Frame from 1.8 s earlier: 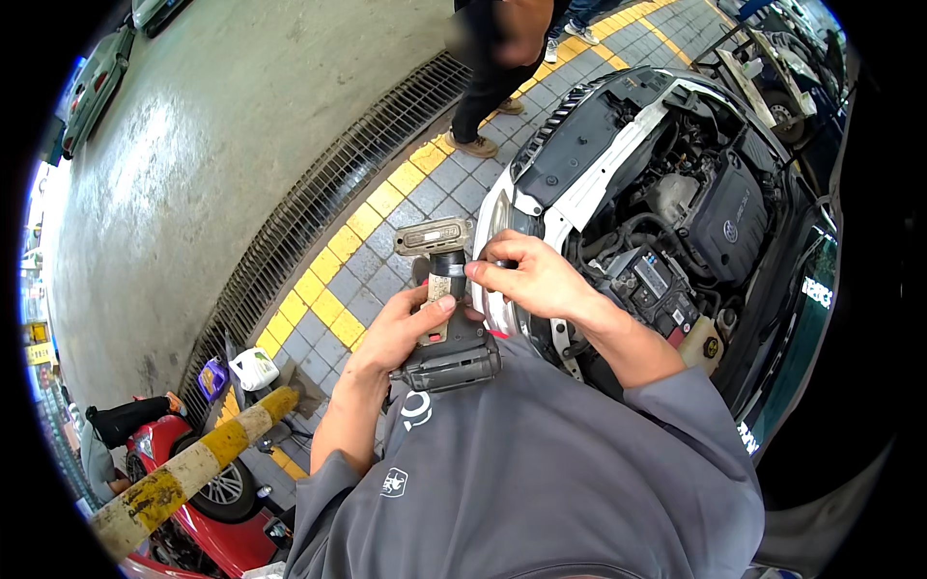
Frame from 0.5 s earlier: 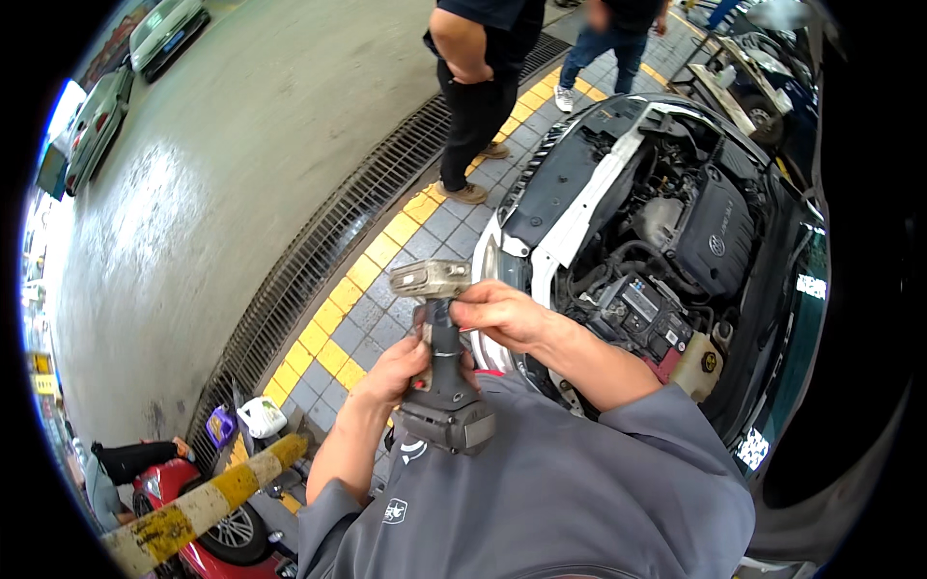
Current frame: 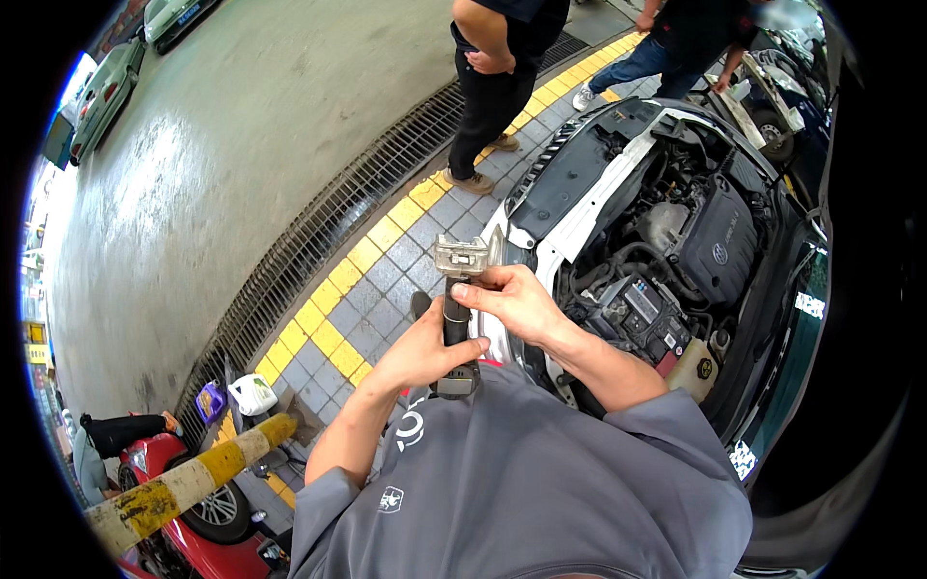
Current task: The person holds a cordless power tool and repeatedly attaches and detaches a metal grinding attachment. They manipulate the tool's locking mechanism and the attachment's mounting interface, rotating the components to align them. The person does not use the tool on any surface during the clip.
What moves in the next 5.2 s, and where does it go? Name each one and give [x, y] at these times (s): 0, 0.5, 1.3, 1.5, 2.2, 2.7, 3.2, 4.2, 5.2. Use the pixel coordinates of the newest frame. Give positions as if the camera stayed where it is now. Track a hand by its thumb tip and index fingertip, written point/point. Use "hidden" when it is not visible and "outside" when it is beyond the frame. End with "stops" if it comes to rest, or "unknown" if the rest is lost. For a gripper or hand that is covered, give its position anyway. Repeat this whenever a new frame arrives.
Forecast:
black and beige cordless impact wrench: [458, 318] [446, 325] [451, 333] [452, 328] [484, 318] [462, 291] [450, 316] [422, 290] [398, 303]
black tape roll with red core: hidden [493, 290] hidden hidden [460, 272] [442, 222] [480, 288] hidden [485, 285]
left hand: [479, 342]/[458, 304] [459, 353]/[475, 326] [459, 360]/[485, 323] [469, 349]/[482, 322] [473, 318]/[473, 303] [405, 320]/[432, 288] [436, 390]/[387, 337] [415, 377]/[358, 338] [318, 362]/[327, 300]
right hand: [458, 287]/[452, 286] [468, 294]/[462, 285] [462, 287]/[477, 288] [469, 292]/[467, 294] [496, 282]/[490, 277] [506, 260]/[476, 231] [567, 299]/[482, 276] [477, 262]/[459, 255] [448, 303]/[431, 247]

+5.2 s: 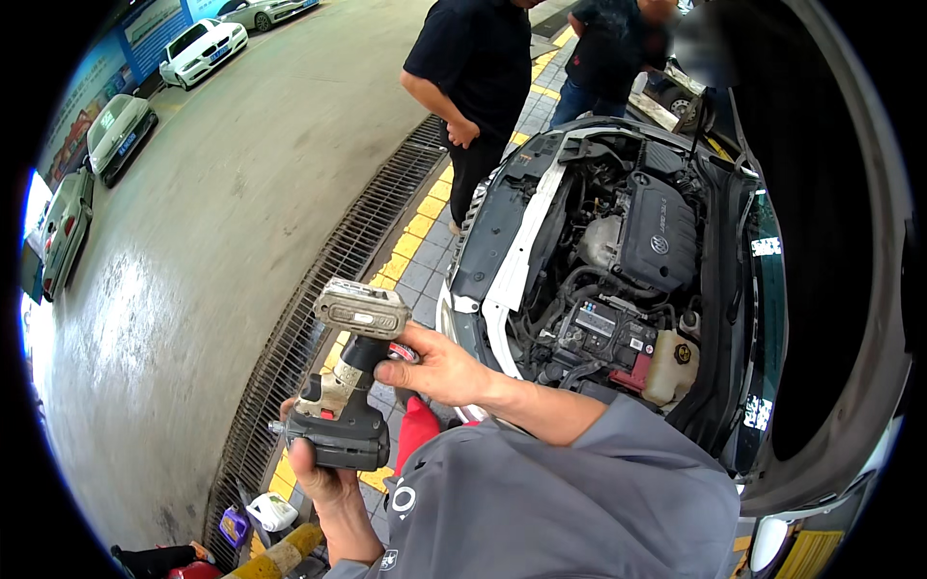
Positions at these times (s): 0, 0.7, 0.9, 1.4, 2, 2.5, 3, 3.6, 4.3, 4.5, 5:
black and beige cordless impact wrench: [345, 384] [373, 396] [371, 390] [374, 372] [347, 369] [373, 377] [381, 369] [344, 356] [349, 369] [356, 367] [364, 364]
left hand: [296, 440]/[296, 395] [323, 410]/[362, 400] [322, 402]/[370, 391] [389, 413]/[326, 385] [327, 412]/[318, 382] [311, 405]/[347, 375] [309, 394]/[369, 364] [355, 408]/[315, 380] [303, 412]/[332, 375] [302, 410]/[338, 377] [307, 396]/[362, 368]
right hand: [377, 373]/[357, 335] [389, 383]/[360, 348] [384, 378]/[361, 351] [391, 336]/[379, 335] [385, 348]/[374, 334] [390, 374]/[367, 317] [391, 351]/[371, 311] [371, 342]/[359, 328] [376, 376]/[357, 351] [390, 378]/[371, 358] [377, 375]/[353, 329]

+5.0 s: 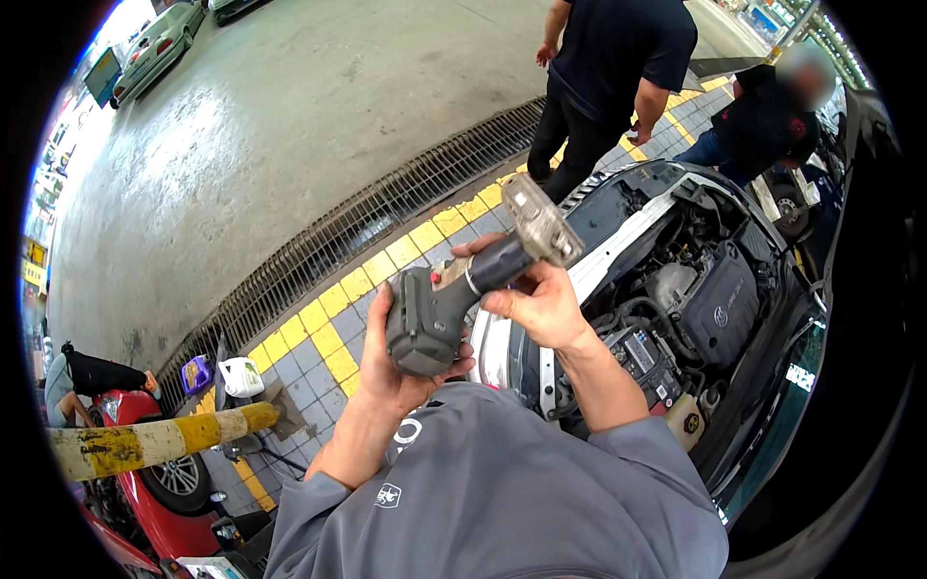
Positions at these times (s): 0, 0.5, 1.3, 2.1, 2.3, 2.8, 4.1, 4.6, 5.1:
black and beige cordless impact wrench: [463, 287] [453, 277] [450, 289] [459, 298] [460, 296] [459, 272] [431, 263] [415, 282] [449, 338]
left hand: [378, 290]/[450, 289] [449, 322]/[396, 272] [378, 294]/[410, 275] [386, 285]/[448, 284] [400, 286]/[465, 301] [461, 324]/[411, 279] [371, 290]/[397, 257] [350, 300]/[381, 276] [403, 356]/[405, 300]
right hand: [484, 304]/[473, 247] [475, 273]/[467, 258] [479, 297]/[464, 248] [479, 309]/[469, 228] [478, 299]/[465, 227] [477, 264]/[471, 257] [468, 281]/[458, 266] [454, 303]/[448, 284] [491, 286]/[465, 296]

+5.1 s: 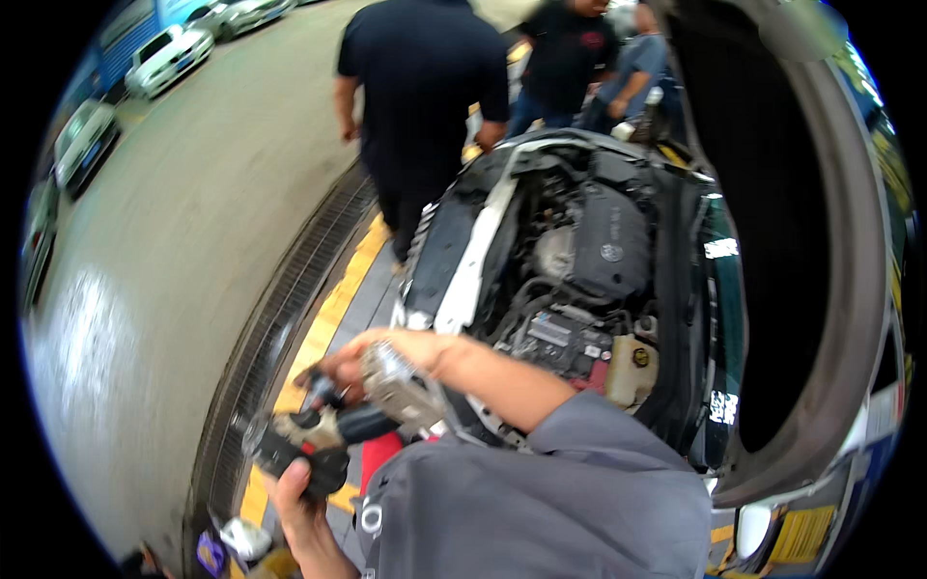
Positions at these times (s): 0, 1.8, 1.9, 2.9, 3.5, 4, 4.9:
black and beige cordless impact wrench: [333, 430] [313, 412] [314, 412] [242, 385] [245, 376] [279, 367] [325, 406]
black tape roll with red core: [322, 388] [327, 394] [328, 394] [286, 378] [300, 357] [320, 335] [338, 352]
left hand: [299, 465]/[285, 414] [299, 456]/[304, 462] [298, 456]/[303, 463] [267, 442]/[207, 420] [217, 436]/[223, 393] [238, 408]/[278, 378] [283, 428]/[293, 393]
right hand: [338, 370]/[326, 388] [349, 403]/[381, 403] [349, 401]/[382, 404] [285, 398]/[307, 405] [279, 401]/[285, 376] [313, 366]/[310, 342] [366, 348]/[353, 356]

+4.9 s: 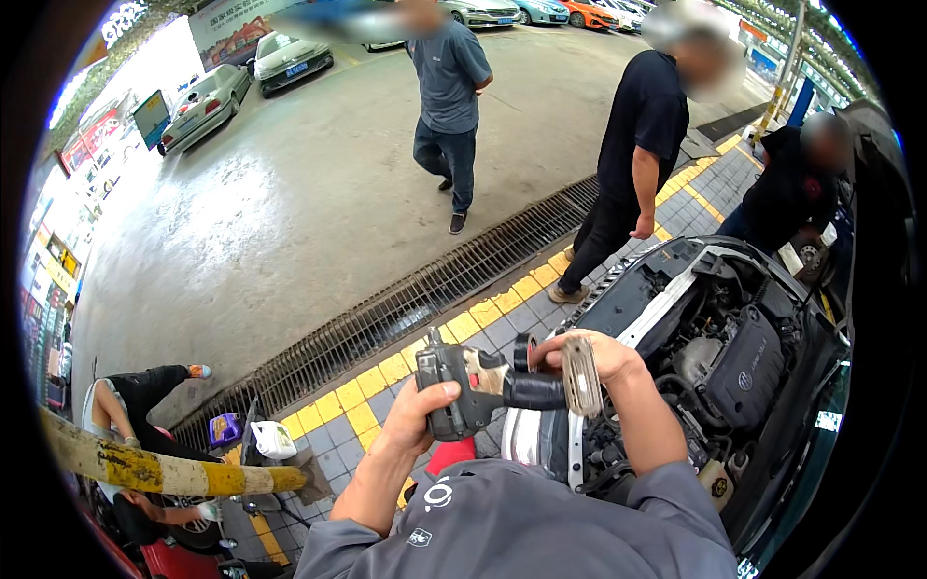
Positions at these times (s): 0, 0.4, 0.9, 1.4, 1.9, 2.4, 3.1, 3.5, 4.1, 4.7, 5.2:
black and beige cordless impact wrench: [497, 388] [490, 406] [441, 377] [424, 350] [420, 342] [442, 346] [453, 354] [457, 357] [463, 358] [448, 362] [407, 346]
black tape roll with red core: [524, 353] [504, 376] [482, 351] [467, 360] [467, 350] [480, 373] [481, 385] [482, 388] [487, 386] [464, 377] [445, 349]
left hand: [454, 386]/[470, 365] [473, 430]/[447, 378] [443, 405]/[402, 362] [422, 390]/[368, 366] [419, 390]/[378, 356] [422, 374]/[413, 343] [428, 368]/[432, 348] [432, 370]/[434, 351] [437, 373]/[439, 351] [463, 397]/[404, 384] [408, 375]/[376, 354]
right hand: [551, 362]/[533, 363] [511, 382]/[503, 379] [492, 377]/[500, 364] [479, 390]/[478, 376] [459, 357]/[470, 374] [450, 356]/[440, 325] [461, 352]/[449, 309] [465, 352]/[454, 308] [471, 353]/[459, 310] [468, 352]/[432, 320] [442, 357]/[438, 333]

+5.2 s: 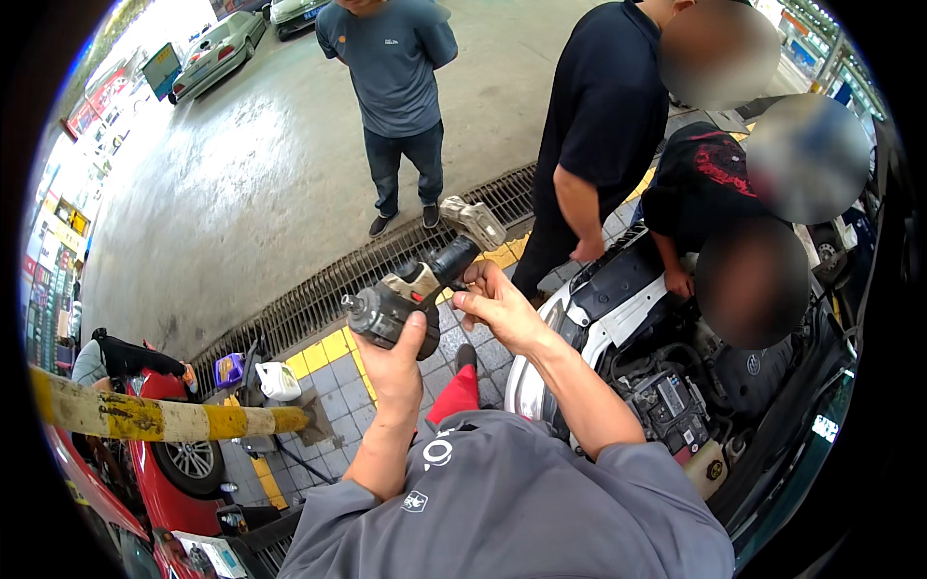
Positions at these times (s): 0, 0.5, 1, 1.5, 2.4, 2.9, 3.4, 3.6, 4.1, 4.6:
black and beige cordless impact wrench: [420, 284] [430, 285] [422, 276] [414, 278] [409, 273] [406, 286] [409, 280] [404, 278] [442, 297] [443, 299]
black tape roll with red core: [461, 289] [463, 302] [456, 294] [447, 294] [452, 291] [455, 290] [429, 282] [428, 284] [485, 290] [472, 286]
left hand: [419, 316]/[386, 292] [411, 307]/[399, 281] [403, 296]/[393, 275] [394, 302]/[388, 278] [388, 298]/[382, 278] [373, 304]/[379, 286] [372, 304]/[384, 283] [371, 304]/[382, 286] [393, 311]/[432, 310] [426, 333]/[419, 292]
right hand: [456, 298]/[453, 272] [455, 266]/[446, 270] [446, 255]/[435, 263] [439, 259]/[429, 268] [431, 259]/[426, 266] [432, 292]/[429, 269] [440, 296]/[442, 280] [440, 295]/[446, 289] [457, 305]/[447, 256] [446, 305]/[443, 265]

